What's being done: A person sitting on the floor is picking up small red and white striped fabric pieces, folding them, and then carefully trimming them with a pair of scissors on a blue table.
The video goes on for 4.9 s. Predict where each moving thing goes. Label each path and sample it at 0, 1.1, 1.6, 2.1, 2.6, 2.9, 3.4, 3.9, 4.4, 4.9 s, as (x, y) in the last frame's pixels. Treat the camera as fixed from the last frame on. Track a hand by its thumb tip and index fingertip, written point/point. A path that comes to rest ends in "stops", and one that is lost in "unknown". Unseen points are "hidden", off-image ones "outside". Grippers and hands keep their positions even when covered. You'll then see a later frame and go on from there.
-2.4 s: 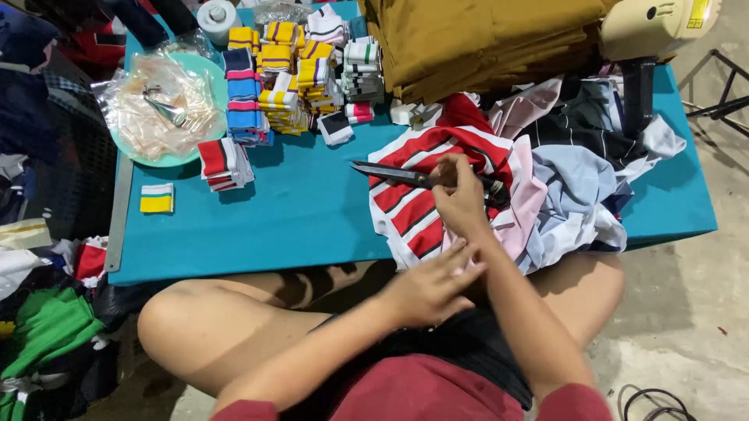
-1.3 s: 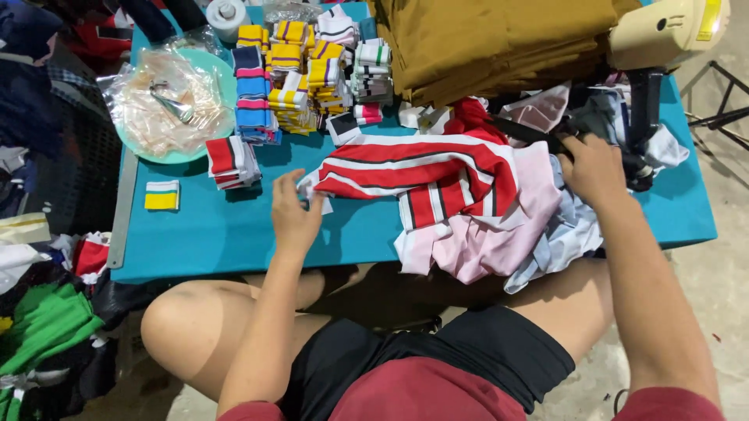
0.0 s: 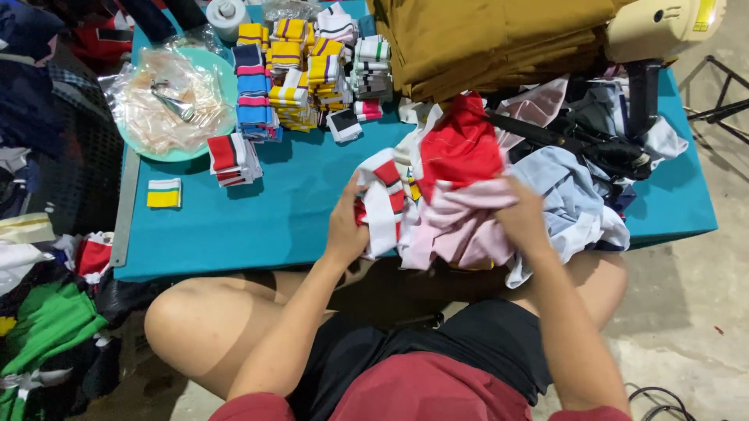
red and white striped fabric: (382, 201) (362, 208) (364, 210) (431, 194) (485, 132) (481, 133) (478, 136) (453, 141) stops
light pink fabric: (466, 225) (538, 155) stops
red fabric with white edge: (459, 146) (512, 101) stops
yellow and white striped fabric strip: (410, 178) (411, 164) (414, 142) (519, 145) (555, 153) (550, 152) (552, 157) (429, 175) (376, 210) (387, 219)
thin white fabric strip: hidden hidden hidden hidden hidden hidden hidden (393, 156) (406, 269) (318, 216)
left hand: (367, 215)/(361, 173) (367, 210)/(363, 203) (370, 217)/(368, 211) (436, 202)/(441, 181) (506, 159)/(500, 138) (502, 158)/(493, 128) (501, 165)/(488, 134) (414, 219)/(403, 218) (377, 234)/(378, 227) (320, 180)/(320, 184)
right hand: (497, 209)/(496, 177) (417, 178)/(419, 151) (431, 133)/(419, 122) (574, 160)/(574, 164) (574, 165)/(575, 167) (572, 165)/(571, 168) (582, 169)/(586, 168) (457, 160)/(444, 158) (394, 185)/(384, 187) (399, 221)/(387, 211)

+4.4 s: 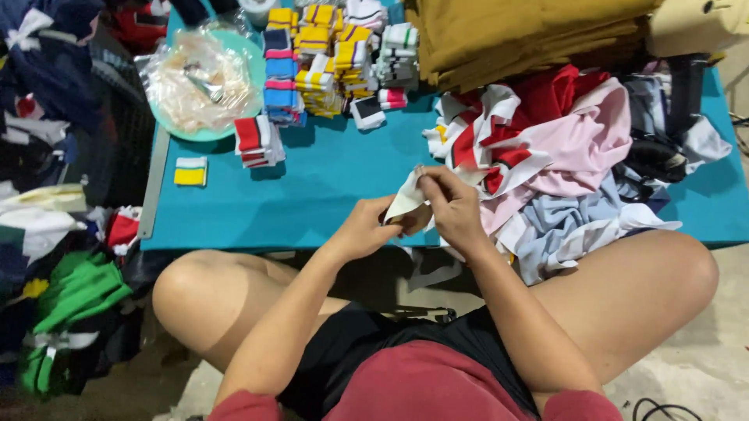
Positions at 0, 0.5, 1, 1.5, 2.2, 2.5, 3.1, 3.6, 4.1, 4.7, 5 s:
yellow and white striped fabric strip: (407, 201) (415, 210) (529, 146) (477, 163) stops
thin white fabric strip: (431, 263) (347, 205) (346, 190) (383, 217) (395, 213) (410, 187) (404, 218) (409, 250) (407, 250) (409, 208) (423, 194)
left hand: (403, 227)/(405, 220) (351, 169)/(350, 174) (340, 165)/(341, 170) (384, 199)/(380, 186) (380, 197)/(387, 209) (409, 224)/(401, 242) (407, 219)/(404, 233) (402, 212)/(394, 231) (395, 205)/(394, 227) (391, 222)/(404, 207) (387, 214)/(394, 209)
right hand: (425, 178)/(415, 179) (427, 215)/(415, 204) (598, 140)/(594, 125) (387, 224)/(407, 160) (451, 233)/(439, 230) (424, 186)/(411, 176) (432, 233)/(415, 240) (424, 265)/(413, 269) (410, 236)/(414, 244) (413, 211)/(411, 212) (460, 179)/(474, 171)

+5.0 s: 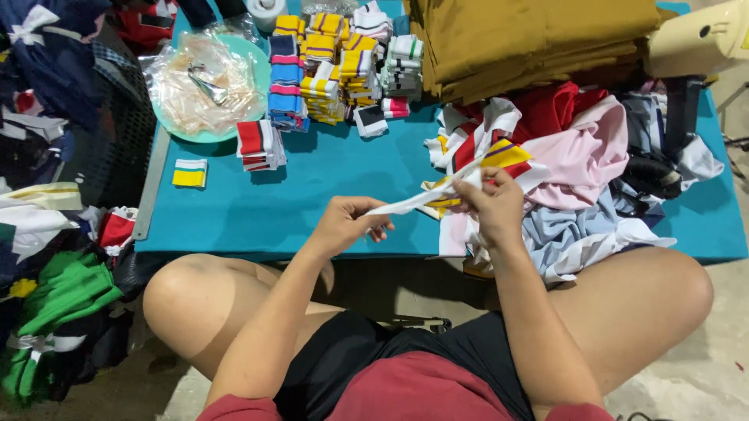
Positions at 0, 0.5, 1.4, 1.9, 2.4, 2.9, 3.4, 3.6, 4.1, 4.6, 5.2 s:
thin white fabric strip: (421, 196) (394, 221) (407, 209) (388, 199) (410, 208) (438, 224) (421, 223) (429, 249) (396, 217) (426, 212) hidden
left hand: (385, 216)/(393, 210) (397, 220)/(392, 209) (395, 221)/(410, 217) (382, 204)/(386, 192) (391, 212)/(407, 218) (427, 250)/(450, 236) (412, 253)/(423, 216) (426, 261)/(430, 235) (395, 217)/(390, 216) (407, 220)/(410, 216) (313, 177)/(307, 171)
right hand: (458, 182)/(472, 174) (395, 223)/(393, 214) (409, 202)/(406, 200) (398, 226)/(387, 199) (421, 206)/(414, 204) (451, 175)/(450, 201) (428, 190)/(428, 170) (450, 187)/(429, 166) (394, 215)/(391, 196) (430, 180)/(431, 218) (423, 62)/(438, 34)

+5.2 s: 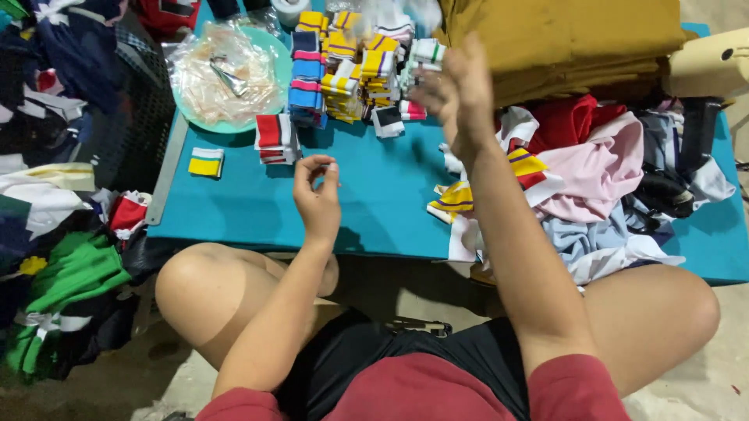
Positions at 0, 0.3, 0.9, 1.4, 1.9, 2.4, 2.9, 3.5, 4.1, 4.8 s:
red and white striped fabric: (515, 146) (515, 146) (515, 146) (509, 156) (512, 152) (516, 142) (506, 148) (503, 149) (480, 152) (469, 179)
yellow and white striped fabric strip: (486, 184) (486, 184) (494, 175) (494, 182) (491, 178) (498, 169) (485, 173) (480, 172) (495, 144) (475, 145)
left hand: (334, 168)/(329, 161) (378, 181)/(378, 176) (428, 229)/(433, 223) (433, 226)/(432, 226) (430, 218)/(428, 218) (438, 221)/(433, 222) (438, 225)/(433, 229) (437, 215)/(433, 222) (419, 197)/(423, 196) (420, 251)/(392, 267)
right hand: (454, 58)/(466, 32) (431, 197)/(437, 190) (519, 199)/(521, 178) (493, 218)/(490, 202) (483, 227)/(479, 208) (484, 230)/(482, 207) (480, 236)/(487, 216) (486, 220)/(489, 210) (446, 184)/(449, 156) (468, 203)/(466, 193)

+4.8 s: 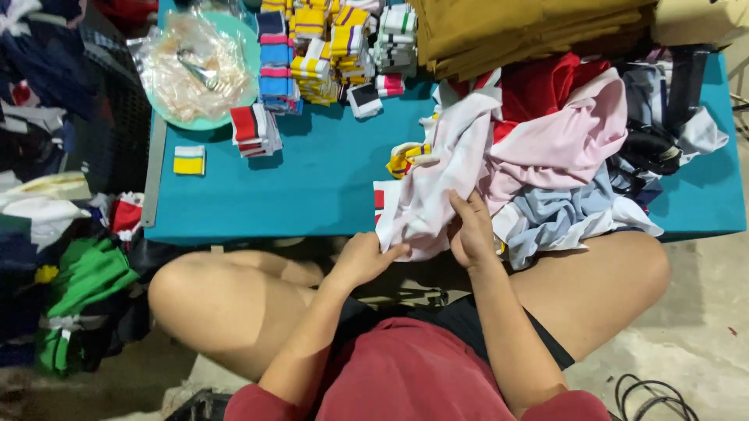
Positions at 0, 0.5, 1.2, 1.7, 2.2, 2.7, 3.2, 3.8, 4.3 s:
red and white striped fabric: (435, 181) (403, 197) (395, 187) (451, 148) (461, 148) (446, 142) (406, 165) (390, 164) (392, 175)
left hand: (407, 246)/(381, 263) (387, 195)/(384, 171) (381, 169)/(375, 171) (362, 145)/(347, 102) (380, 193)/(386, 167) (333, 140)/(328, 113) (408, 184)/(402, 169) (393, 179)/(365, 113) (398, 182)/(374, 119)
right hand: (454, 193)/(452, 183) (396, 257)/(382, 229) (448, 250)/(438, 221) (577, 146)/(576, 123) (582, 148)/(557, 141) (557, 160)/(570, 141) (430, 207)/(425, 186) (422, 173)/(419, 166) (409, 189)/(409, 197)

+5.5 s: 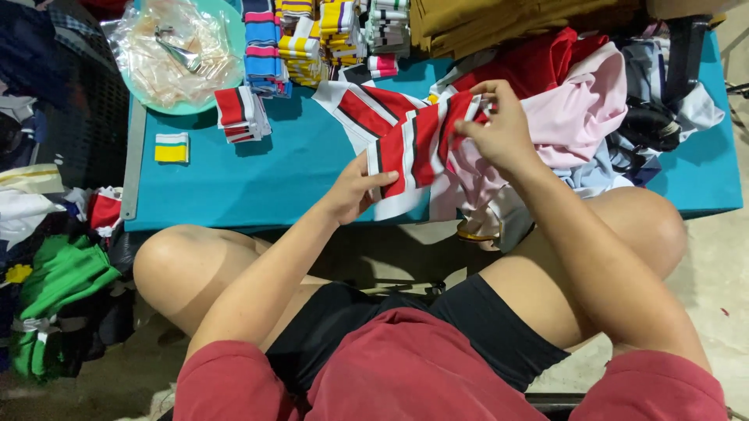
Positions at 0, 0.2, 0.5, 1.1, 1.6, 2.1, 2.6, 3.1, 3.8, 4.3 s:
large black scissors: (645, 125) (645, 125) (645, 125) (645, 125) (645, 125) (645, 125) (643, 133) (712, 132) outside (509, 139)
red and white striped fabric: (404, 143) (406, 142) (406, 143) (401, 138) (411, 147) (416, 148) (428, 153) stops
light pink fabric: (568, 120) (568, 120) (568, 120) (568, 120) (568, 120) (568, 120) (568, 120) (596, 119) (555, 114) (593, 132)
left hand: (398, 174)/(396, 153) (396, 170)/(395, 154) (401, 179)/(395, 151) (389, 171)/(395, 145) (397, 199)/(412, 162) (403, 197)/(416, 169) (418, 193)/(424, 172) (547, 141)/(549, 125) (550, 143)/(540, 106) (491, 225)/(483, 227)
right hand: (454, 126)/(473, 92) (461, 150)/(472, 144) (410, 213)/(429, 185) (452, 164)/(436, 136) (530, 150)/(530, 123) (620, 145)/(636, 110) (614, 157)/(644, 137) (617, 176)/(626, 166) (747, 206)/outside (495, 199)/(496, 215)

